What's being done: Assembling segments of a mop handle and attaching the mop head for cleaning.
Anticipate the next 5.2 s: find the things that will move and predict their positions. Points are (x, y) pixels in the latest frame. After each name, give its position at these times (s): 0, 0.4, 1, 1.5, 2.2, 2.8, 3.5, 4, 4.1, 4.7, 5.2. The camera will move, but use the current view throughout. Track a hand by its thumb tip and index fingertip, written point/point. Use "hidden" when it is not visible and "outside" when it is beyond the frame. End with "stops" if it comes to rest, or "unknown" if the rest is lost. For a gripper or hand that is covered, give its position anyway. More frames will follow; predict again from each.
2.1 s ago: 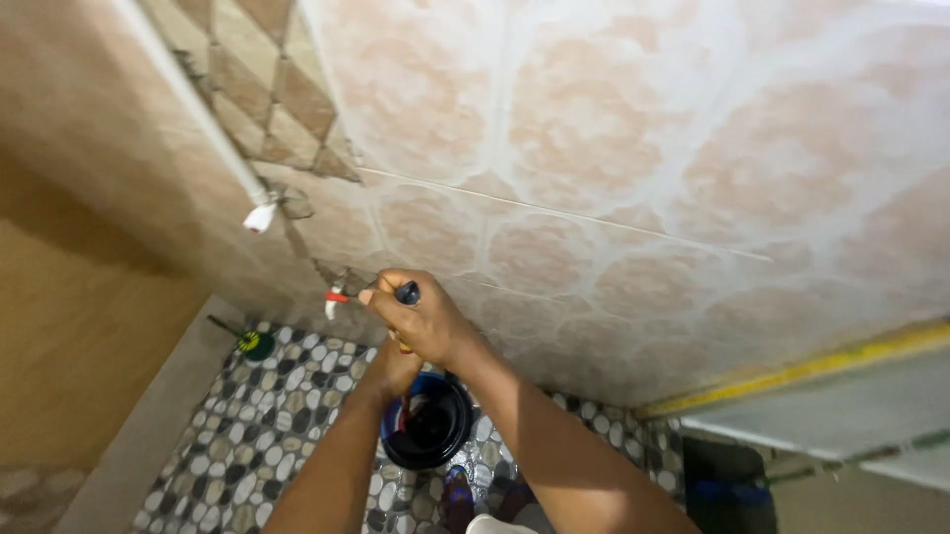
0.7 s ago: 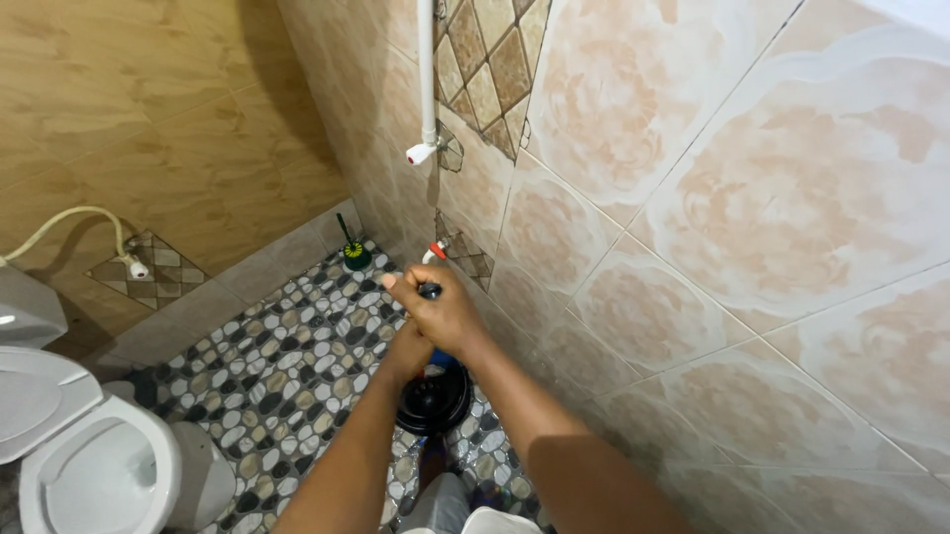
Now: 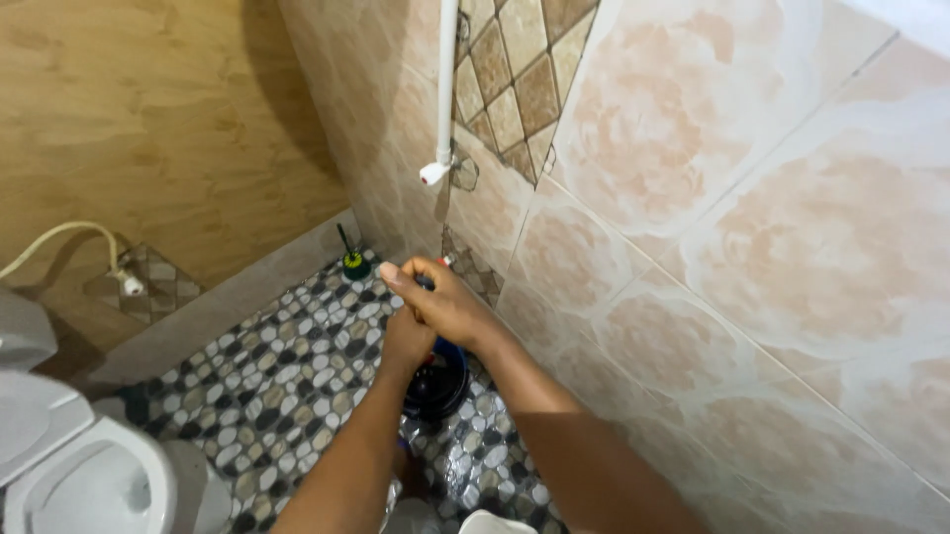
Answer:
red floral-handled mop: (425, 286) (385, 249) (355, 203) (372, 176) (365, 197) (351, 219) (359, 233) (383, 249) (389, 254) (397, 248) (401, 246)
left hand: (441, 312)/(433, 313) (423, 275)/(424, 261) (394, 242)/(399, 230) (395, 229)/(397, 212) (390, 238)/(392, 216) (371, 259)/(381, 247) (372, 240)/(371, 248) (391, 260)/(387, 269) (394, 262)/(390, 272) (399, 272)/(397, 277) (401, 269)/(397, 278)
right hand: (385, 272)/(402, 294) (333, 230)/(354, 258) (284, 191)/(321, 206) (314, 161)/(342, 175) (314, 171)/(327, 191) (303, 181)/(308, 201) (365, 223)/(372, 210) (402, 261)/(414, 261) (404, 262)/(417, 261) (419, 257)/(430, 250) (429, 257)/(435, 267)

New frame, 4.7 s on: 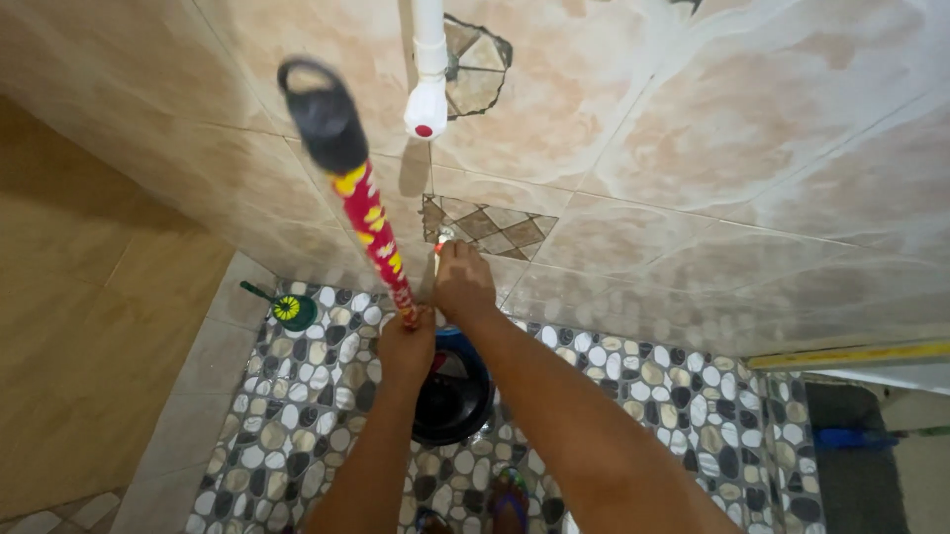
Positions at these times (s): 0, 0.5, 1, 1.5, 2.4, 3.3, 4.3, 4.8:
red floral-handled mop: (395, 274) (407, 268) (415, 290) (415, 281) (450, 252) (413, 205) (414, 228) (466, 155)
left hand: (428, 309)/(423, 316) (434, 305)/(433, 320) (434, 315)/(427, 322) (415, 289)/(408, 287) (461, 128)/(464, 139) (397, 59)/(361, 28) (409, 66)/(363, 20) (463, 132)/(461, 123)
right hand: (437, 267)/(445, 247) (439, 256)/(452, 266) (422, 278)/(436, 291) (428, 259)/(410, 274) (451, 114)/(500, 82) (402, 53)/(392, 82) (413, 54)/(408, 90) (437, 66)/(455, 37)

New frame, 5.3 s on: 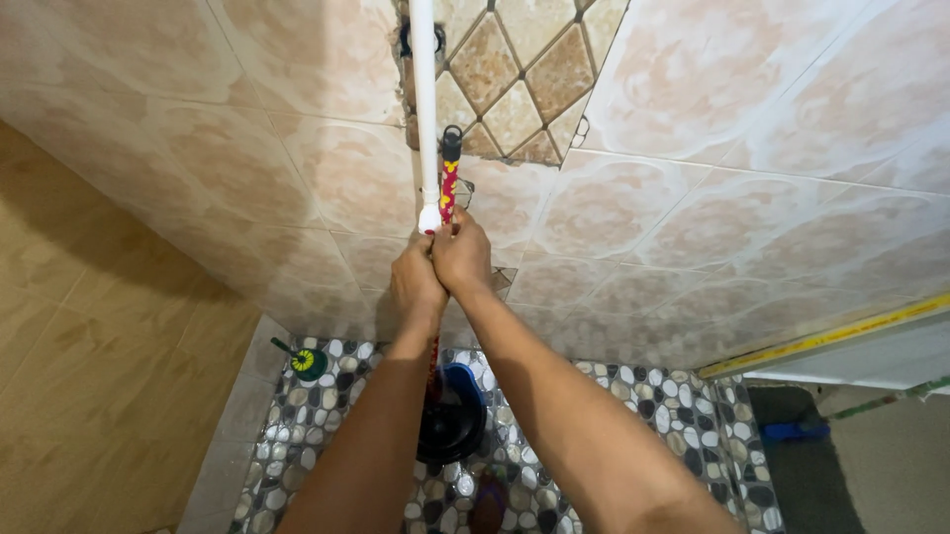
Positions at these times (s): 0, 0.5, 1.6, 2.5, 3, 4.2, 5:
left hand: (438, 238)/(436, 240) (439, 254)/(437, 254) (519, 464)/(526, 452) outside outside outside outside
right hand: (445, 222)/(447, 207) (442, 240)/(463, 223) (544, 457)/(556, 432) outside outside outside outside

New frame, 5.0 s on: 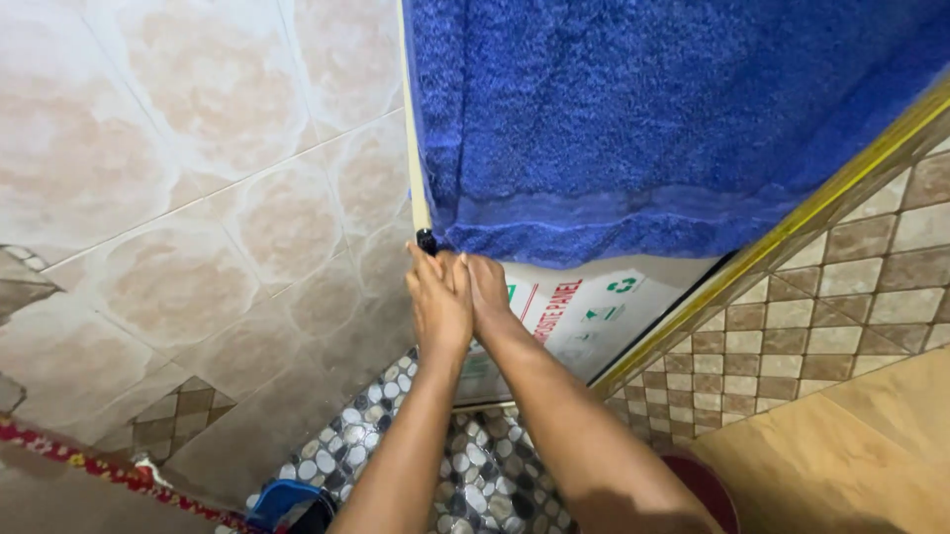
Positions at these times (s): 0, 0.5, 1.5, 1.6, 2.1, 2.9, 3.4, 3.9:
white panel door with yellow frame: (586, 274) (612, 210) (593, 125) (589, 122) stops
left hand: (464, 258)/(404, 243) (491, 162)/(449, 151) (497, 57)/(476, 77) (496, 57)/(478, 77) (493, 39)/(481, 63) (493, 48)/(479, 72) (491, 95)/(480, 98) (477, 102)/(472, 96)
right hand: (428, 271)/(441, 276) (471, 182)/(477, 186) (481, 84)/(488, 85) (477, 71)/(482, 85) (480, 68)/(475, 82) (485, 57)/(481, 77) (482, 94)/(494, 53) (465, 113)/(477, 85)

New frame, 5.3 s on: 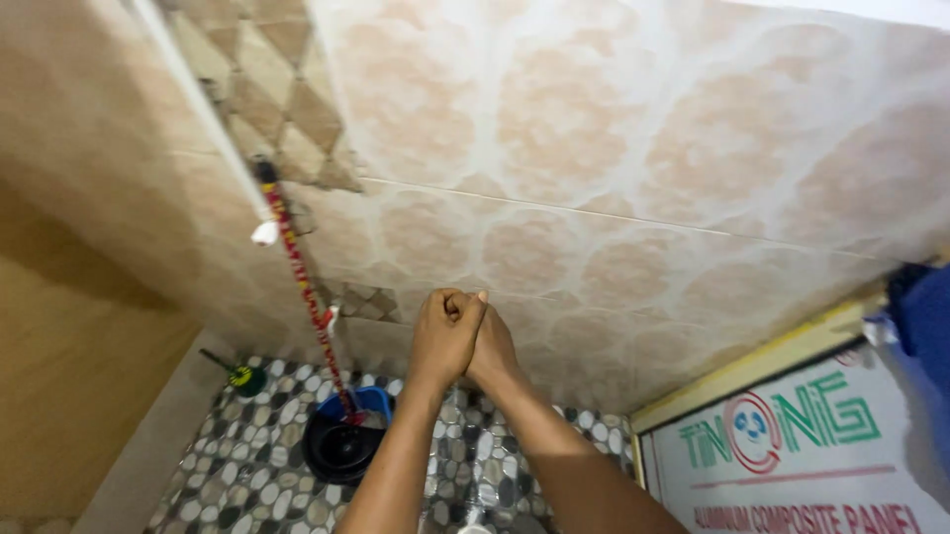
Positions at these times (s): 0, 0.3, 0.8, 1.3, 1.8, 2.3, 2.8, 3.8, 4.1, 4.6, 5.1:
red floral-handled mop: (310, 300) (310, 300) (310, 300) (311, 289) (311, 351) (291, 371) (291, 392) (288, 380) stops
left hand: (482, 295)/(461, 298) (354, 278)/(344, 281) (253, 233)/(247, 235) (229, 196)/(215, 201) (228, 195)/(243, 209) (203, 252)/(209, 290) (194, 297)/(192, 335) (190, 279)/(195, 313) stops
right hand: (437, 318)/(445, 311) (318, 313)/(332, 298) (256, 260)/(265, 252) (249, 187)/(267, 174) (235, 284)/(226, 271) (216, 339)/(208, 325) (207, 369)/(200, 347) (210, 359)/(200, 342) (209, 353)/(197, 341) (214, 358)/(208, 349) (212, 357)/(201, 347)

